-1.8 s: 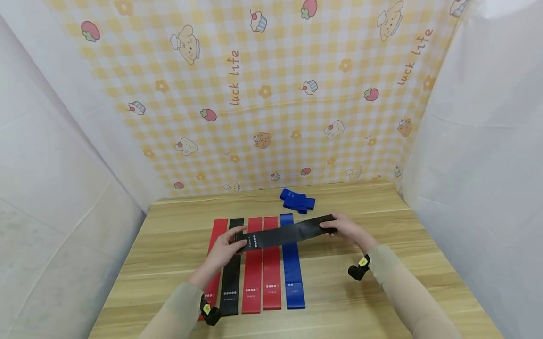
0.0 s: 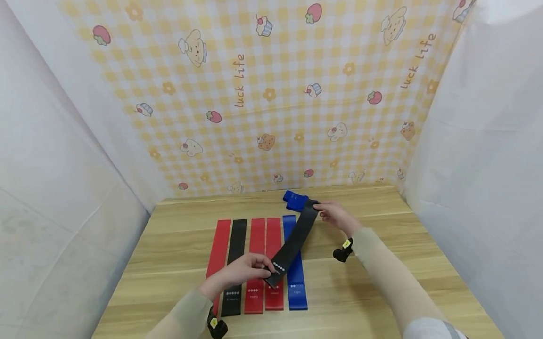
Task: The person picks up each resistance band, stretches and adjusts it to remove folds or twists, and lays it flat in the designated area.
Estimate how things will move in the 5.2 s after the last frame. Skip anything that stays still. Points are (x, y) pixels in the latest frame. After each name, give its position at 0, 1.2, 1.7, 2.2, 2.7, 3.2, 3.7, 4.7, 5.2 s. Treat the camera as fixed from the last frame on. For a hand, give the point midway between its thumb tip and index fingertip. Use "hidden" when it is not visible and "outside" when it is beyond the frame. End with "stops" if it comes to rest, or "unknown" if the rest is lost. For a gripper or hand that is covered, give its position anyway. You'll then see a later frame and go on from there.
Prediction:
black resistance band: (294, 244) (309, 259) (311, 258) (309, 251) (310, 249) (312, 250) (313, 251) (312, 255) (312, 256)
left hand: (269, 275) (307, 301) (312, 300) (312, 292) (315, 289) (316, 291) (320, 298) (323, 301) (323, 304)
right hand: (312, 208) (307, 220) (305, 220) (302, 214) (303, 211) (306, 211) (308, 207) (309, 214) (307, 218)

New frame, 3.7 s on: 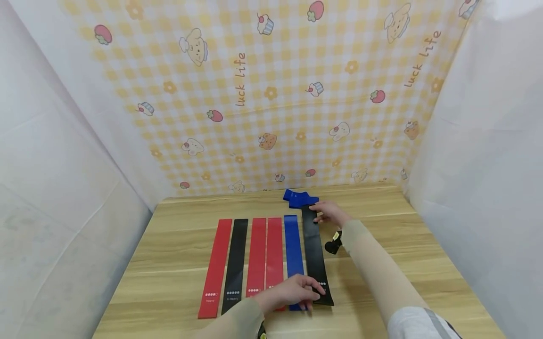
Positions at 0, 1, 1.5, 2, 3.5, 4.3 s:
blue resistance band: (300, 199) (300, 199) (300, 199) (300, 199) (299, 198) (290, 183)
left hand: (321, 299) (323, 302) (323, 305) (323, 306) (294, 258) (274, 231)
right hand: (310, 207) (311, 214) (309, 218) (309, 217) (299, 211) (294, 179)

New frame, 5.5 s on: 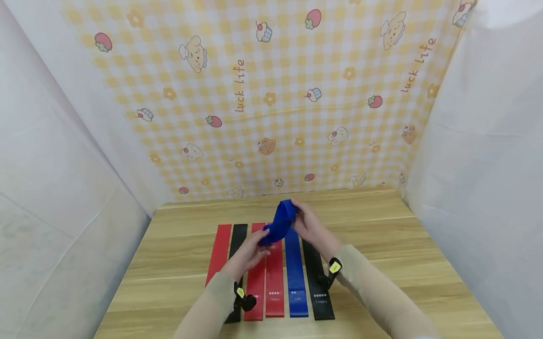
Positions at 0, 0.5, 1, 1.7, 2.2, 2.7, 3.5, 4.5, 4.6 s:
blue resistance band: (281, 222) (283, 234) (283, 238) (282, 244) (285, 246) (286, 246) (281, 252) (286, 251) (287, 251)
left hand: (267, 231) (257, 233) (246, 231) (247, 242) (254, 257) (254, 256) (251, 259) (239, 255) (239, 255)
right hand: (290, 202) (304, 223) (308, 235) (309, 240) (312, 236) (308, 232) (308, 236) (317, 229) (317, 227)

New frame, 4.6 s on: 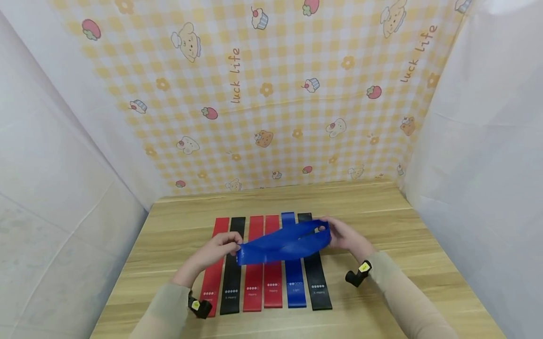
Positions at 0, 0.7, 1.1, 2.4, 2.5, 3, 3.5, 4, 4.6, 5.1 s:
blue resistance band: (284, 245) (276, 245) (275, 253) (260, 263) (259, 262) (260, 258) (263, 257) (263, 256) (260, 261) (267, 240)
left hand: (236, 249) (246, 234) (245, 250) (230, 276) (229, 275) (229, 275) (228, 275) (228, 275) (225, 265) (251, 253)
right hand: (315, 220) (288, 231) (283, 236) (253, 270) (252, 275) (249, 280) (249, 281) (247, 281) (249, 260) (249, 209)

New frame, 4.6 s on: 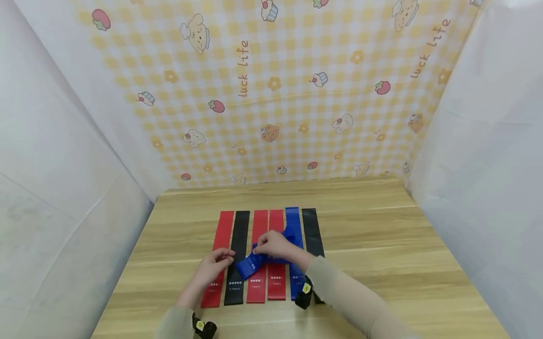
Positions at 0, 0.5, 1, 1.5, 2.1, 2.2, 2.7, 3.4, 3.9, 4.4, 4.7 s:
blue resistance band: (265, 255) (274, 234) (257, 210) (261, 209) (256, 221) (259, 223) (255, 232) (252, 234) (254, 233) (258, 236) (259, 235)
left hand: (230, 259) (257, 247) (265, 224) (241, 217) (222, 215) (220, 214) (214, 216) (207, 213) (207, 218) (212, 224) (211, 225)
right hand: (254, 254) (255, 203) (256, 184) (273, 194) (291, 218) (292, 222) (298, 240) (293, 245) (297, 246) (301, 245) (302, 244)

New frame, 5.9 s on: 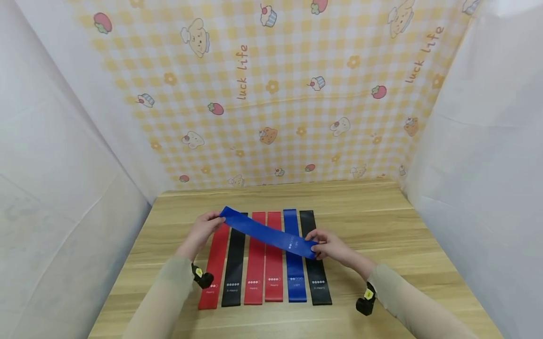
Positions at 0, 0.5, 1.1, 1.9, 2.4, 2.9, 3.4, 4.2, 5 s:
blue resistance band: (267, 234) (274, 235) (284, 235) (296, 236) (301, 237) (305, 239) (311, 238) (324, 239) (332, 247)
left hand: (220, 220) (228, 214) (239, 214) (252, 213) (259, 208) (267, 204) (275, 197) (300, 194) (320, 200)
right hand: (306, 246) (314, 254) (324, 257) (336, 259) (339, 264) (339, 272) (340, 276) (345, 287) (345, 293)

